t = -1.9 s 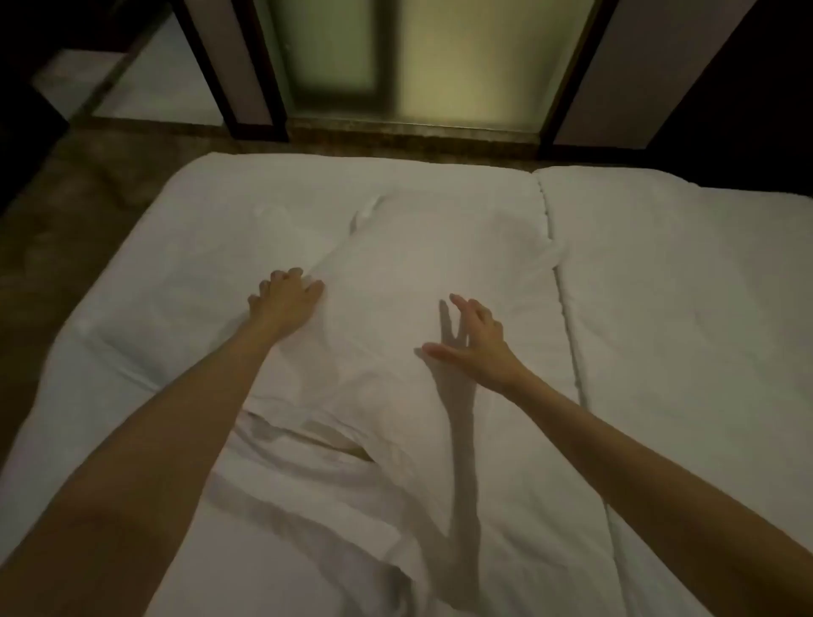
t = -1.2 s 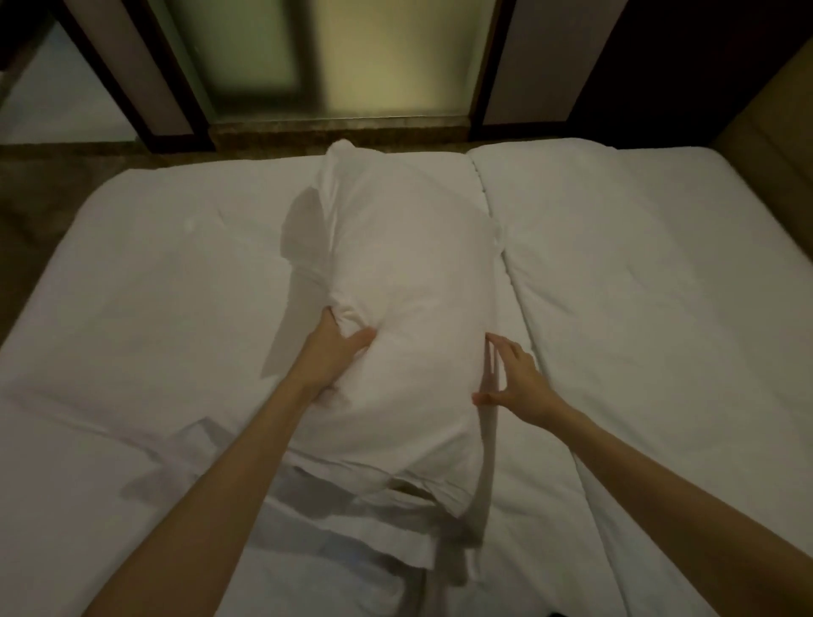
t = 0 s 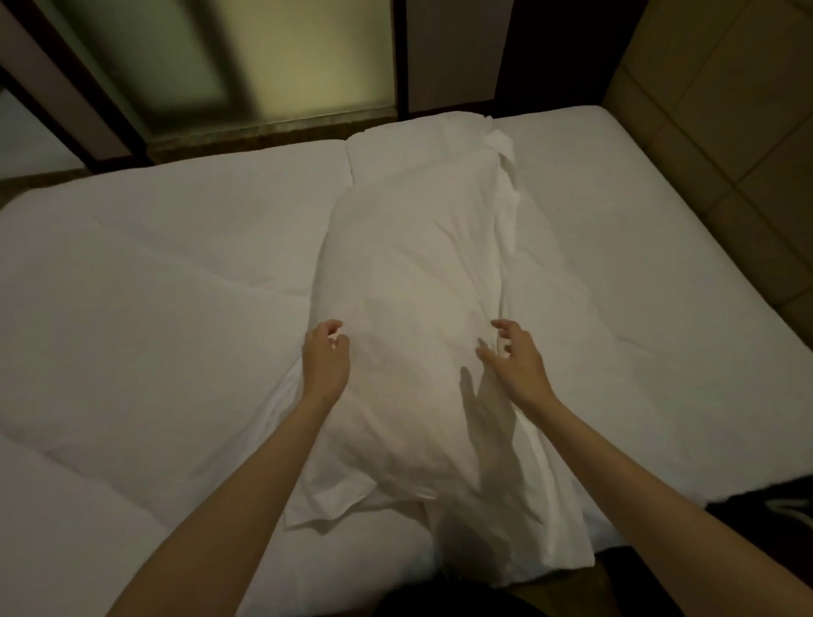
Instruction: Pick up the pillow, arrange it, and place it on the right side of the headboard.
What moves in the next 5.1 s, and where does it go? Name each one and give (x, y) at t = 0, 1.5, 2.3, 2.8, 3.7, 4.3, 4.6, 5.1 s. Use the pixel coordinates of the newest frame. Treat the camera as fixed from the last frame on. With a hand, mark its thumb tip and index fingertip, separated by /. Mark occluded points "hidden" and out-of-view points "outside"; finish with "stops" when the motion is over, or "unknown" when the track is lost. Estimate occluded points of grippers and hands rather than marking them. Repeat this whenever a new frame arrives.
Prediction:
white pillow: (413, 337) (469, 362) (637, 258) (649, 180) (601, 158) (600, 165) (599, 151) (622, 154)
left hand: (339, 337)/(340, 324) (431, 281)/(423, 297) (793, 134)/(789, 161) (716, 40)/(715, 71) (617, 88)/(600, 84) (620, 130)/(610, 129) (661, 141)/(612, 128) (648, 137)/(636, 128)
right hand: (478, 345)/(491, 322) (609, 290)/(599, 319) outside outside (720, 55)/(741, 26) (707, 127)/(733, 130) (722, 66)/(721, 62) (756, 99)/(769, 103)

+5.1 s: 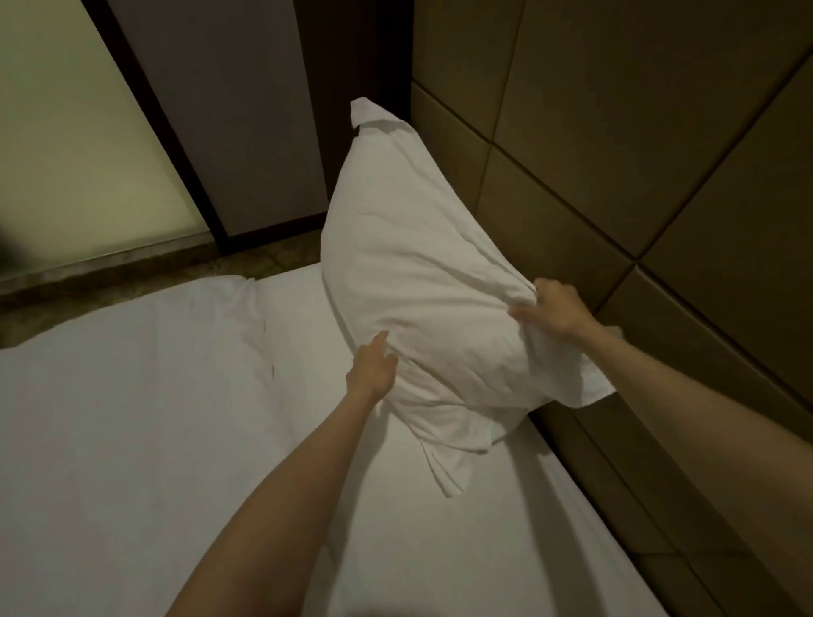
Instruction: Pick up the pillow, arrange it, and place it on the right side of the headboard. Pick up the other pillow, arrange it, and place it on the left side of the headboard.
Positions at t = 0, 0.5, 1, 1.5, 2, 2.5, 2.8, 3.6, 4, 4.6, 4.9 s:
left hand: (392, 352)/(384, 330) (361, 343)/(369, 333) (366, 372)/(382, 369) (393, 418)/(421, 419) outside unknown
right hand: (509, 305)/(530, 305) (540, 310)/(549, 309) (617, 330)/(620, 338) (664, 371)/(649, 372) outside unknown

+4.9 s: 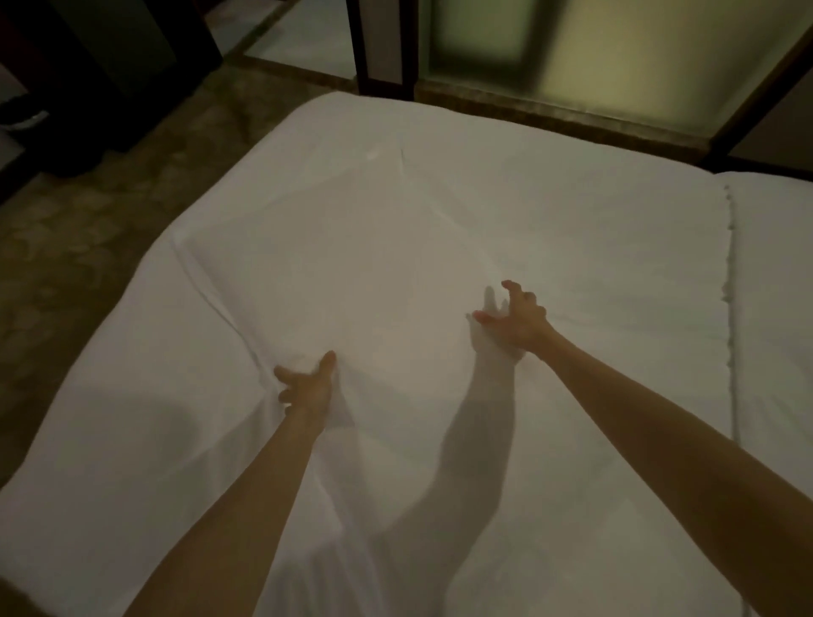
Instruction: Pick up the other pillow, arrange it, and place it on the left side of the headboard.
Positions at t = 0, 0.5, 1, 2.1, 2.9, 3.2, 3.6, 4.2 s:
white pillow: (394, 343) (395, 345) (435, 426) outside hidden hidden hidden outside
left hand: (332, 352)/(280, 372) (349, 362)/(313, 380) (369, 439)/(335, 426) unknown
right hand: (472, 312)/(505, 285) (460, 318)/(500, 315) (536, 392)/(557, 398) unknown

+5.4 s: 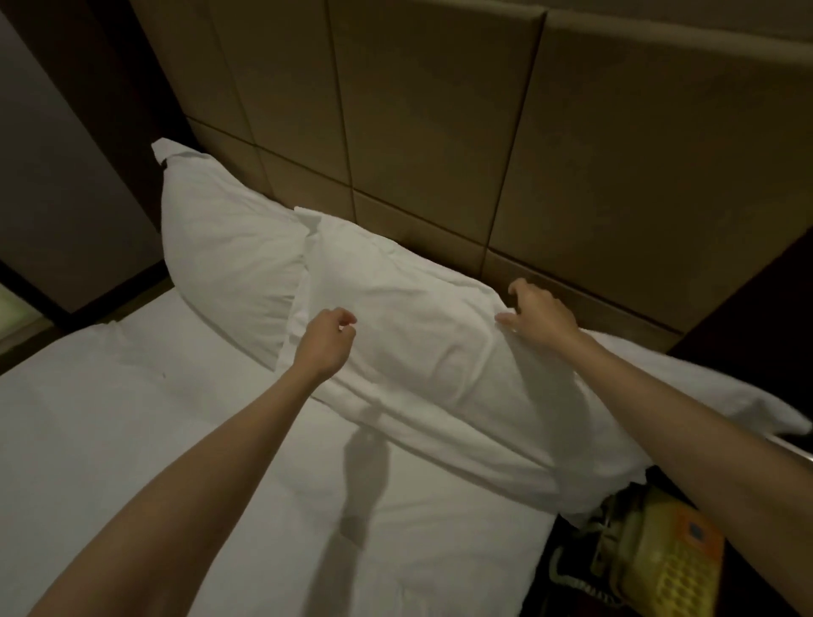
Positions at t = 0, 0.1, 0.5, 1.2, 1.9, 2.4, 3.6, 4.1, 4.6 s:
white pillow: (235, 261) (235, 261) (235, 261) (235, 261) (235, 261) (235, 261) (237, 255) (197, 209) (233, 249)
white pillow: (470, 369) (475, 366) (486, 377) (508, 360) (436, 359) stops
left hand: (346, 326)/(353, 319) (358, 324)/(363, 315) (416, 297)/(432, 272) (427, 250)/(432, 227) (230, 301)/(249, 300) (196, 317)/(195, 312) (212, 306)/(214, 305) (147, 257)/(149, 251) (207, 302)/(214, 306)
right hand: (497, 317)/(512, 299) (513, 343)/(530, 331) (526, 381)/(535, 347) (556, 283)/(564, 274) (399, 266)/(389, 266) (279, 256)/(277, 230) (253, 213)/(255, 215) (196, 156)/(198, 149) (294, 247)/(313, 228)

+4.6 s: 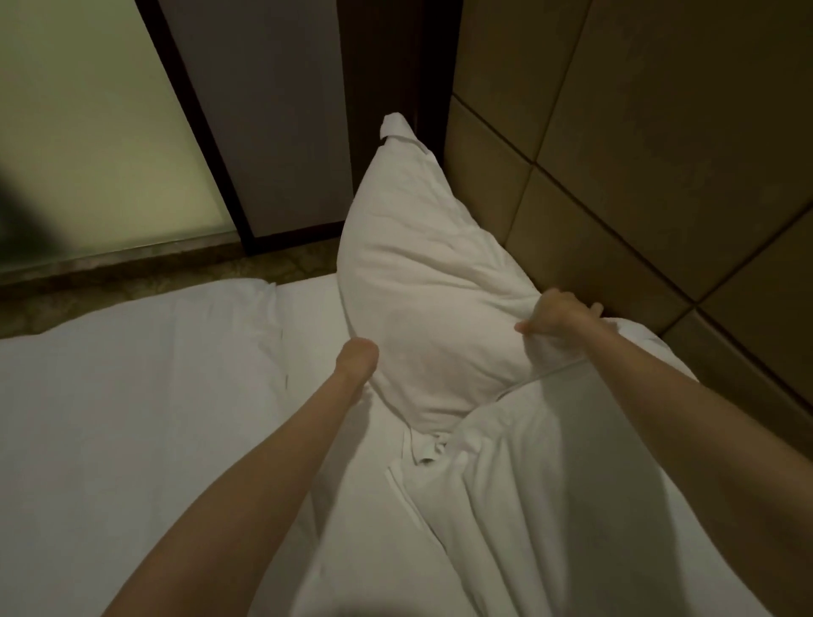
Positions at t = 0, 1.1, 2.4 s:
white pillow: (434, 293) (480, 298) (502, 336)
left hand: (373, 349)/(378, 350) (399, 321)/(411, 318) (424, 404)/(449, 404)
right hand: (516, 327)/(550, 308) (622, 268)/(623, 278) (768, 359)/(737, 353)

